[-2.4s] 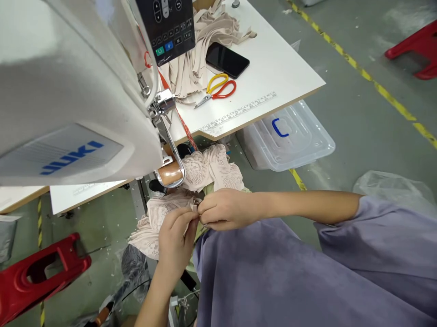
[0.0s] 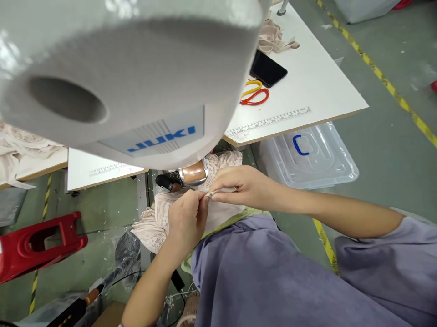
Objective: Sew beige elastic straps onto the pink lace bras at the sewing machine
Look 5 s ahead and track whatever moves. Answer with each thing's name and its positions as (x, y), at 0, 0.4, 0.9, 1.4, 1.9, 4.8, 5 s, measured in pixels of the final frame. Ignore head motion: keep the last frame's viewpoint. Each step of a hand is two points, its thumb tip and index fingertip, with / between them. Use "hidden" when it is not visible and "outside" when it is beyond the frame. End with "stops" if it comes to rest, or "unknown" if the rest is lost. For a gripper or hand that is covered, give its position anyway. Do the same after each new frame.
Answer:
pink lace bra: (218, 211) (212, 192) (206, 193) (214, 192) (216, 182) hidden hidden
beige elastic strap: (218, 191) (202, 168) (196, 172) (211, 166) hidden hidden hidden
left hand: (205, 196)/(207, 201) (183, 187)/(192, 178) (181, 186)/(191, 174) (185, 189)/(195, 174) (185, 182)/(194, 169) (262, 180)/(261, 175) (264, 178)/(263, 174)
right hand: (213, 196)/(210, 198) (203, 168)/(212, 173) (203, 171)/(195, 169) (210, 173)/(201, 158) (204, 157)/(190, 153) unknown

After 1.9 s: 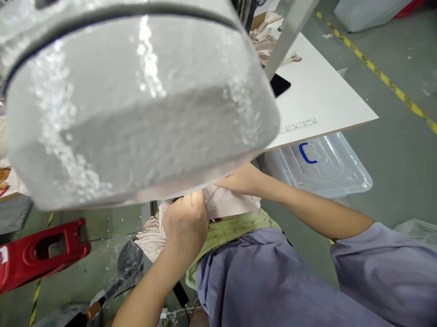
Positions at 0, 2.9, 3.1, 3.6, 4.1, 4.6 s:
printed paper tag: hidden hidden hidden (302, 181) (317, 189) (305, 198)
printed paper tag: hidden hidden hidden (296, 166) (317, 173) (294, 173)
left hand: (192, 200)/(201, 187) (269, 193)/(269, 187) (272, 192)/(270, 187) (306, 177)/(303, 186) (321, 191)/(314, 187) (316, 176)/(298, 170)

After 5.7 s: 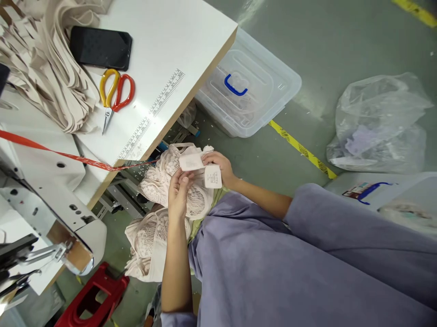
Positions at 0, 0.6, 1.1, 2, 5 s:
printed paper tag: (213, 176) (197, 198) (186, 183) hidden hidden
printed paper tag: (192, 162) (177, 184) (191, 168) hidden hidden
left hand: (187, 177)/(184, 167) (185, 178)/(180, 175) (191, 178)/(191, 176) (194, 193)/(186, 184) (103, 311)/(121, 294)

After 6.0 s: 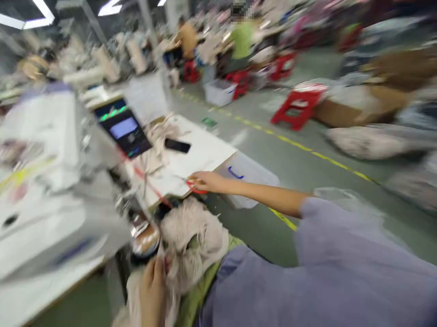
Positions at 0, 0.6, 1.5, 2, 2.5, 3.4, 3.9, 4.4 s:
scissors with red and yellow handles: (193, 185) (199, 254) (197, 259) (179, 185) (181, 171) stops
pink lace bra: (174, 277) (173, 284) (168, 283) (164, 289) (185, 273) (164, 238) stops
left hand: (166, 251)/(170, 254) (161, 271)/(169, 273) (152, 266)/(159, 273) (151, 272)/(154, 265) (170, 259)/(172, 270) (145, 249)/(145, 242) (145, 249)/(143, 241) (140, 253)/(140, 248)
right hand: (199, 188)/(194, 184) (193, 265)/(183, 257) (191, 271)/(183, 262) (182, 189)/(181, 184) (185, 277)/(173, 260) (142, 220)/(145, 218) stops

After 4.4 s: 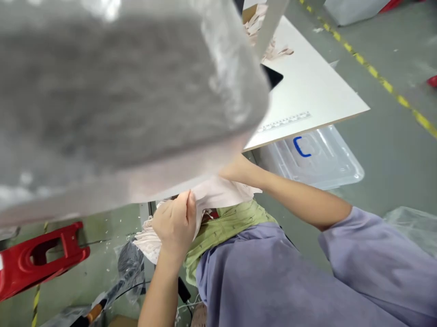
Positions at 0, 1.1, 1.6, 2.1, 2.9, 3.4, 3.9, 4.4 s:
pink lace bra: (218, 193) (223, 188) (212, 223) (223, 236) (264, 224) (252, 222) (248, 247) (243, 252)
beige elastic strap: hidden hidden (240, 204) (255, 230) hidden hidden hidden hidden
beige elastic strap: hidden hidden hidden hidden hidden (239, 72) (247, 199) (231, 217)
left hand: (187, 197)/(185, 190) (195, 197)/(196, 191) (211, 226)/(202, 210) (206, 231)/(210, 228) (243, 215)/(231, 198) (241, 208)/(232, 221) (231, 212)/(229, 205) (228, 224)/(222, 240)
right hand: (193, 160)/(196, 160) (204, 157)/(207, 159) (223, 219)/(221, 218) (237, 251)/(233, 255) (259, 215)/(259, 215) (237, 78)/(239, 78) (242, 214)/(243, 210) (232, 204)/(225, 210)

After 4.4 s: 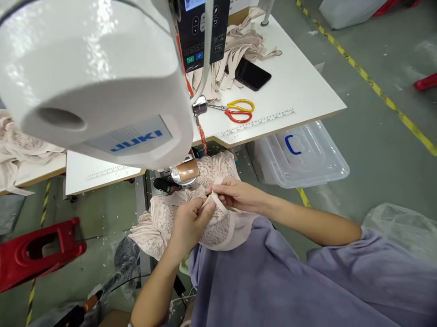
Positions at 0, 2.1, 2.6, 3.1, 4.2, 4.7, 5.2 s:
pink lace bra: (223, 226) (202, 193) (203, 192) (206, 182) (206, 178) (208, 176) (209, 174)
left hand: (212, 203)/(206, 218) (184, 176)/(191, 172) (185, 175)/(191, 169) (182, 180)/(186, 173) (201, 184)/(187, 168) (201, 181)/(191, 163) (195, 182)/(182, 165)
right hand: (216, 186)/(211, 193) (184, 146)/(184, 146) unknown

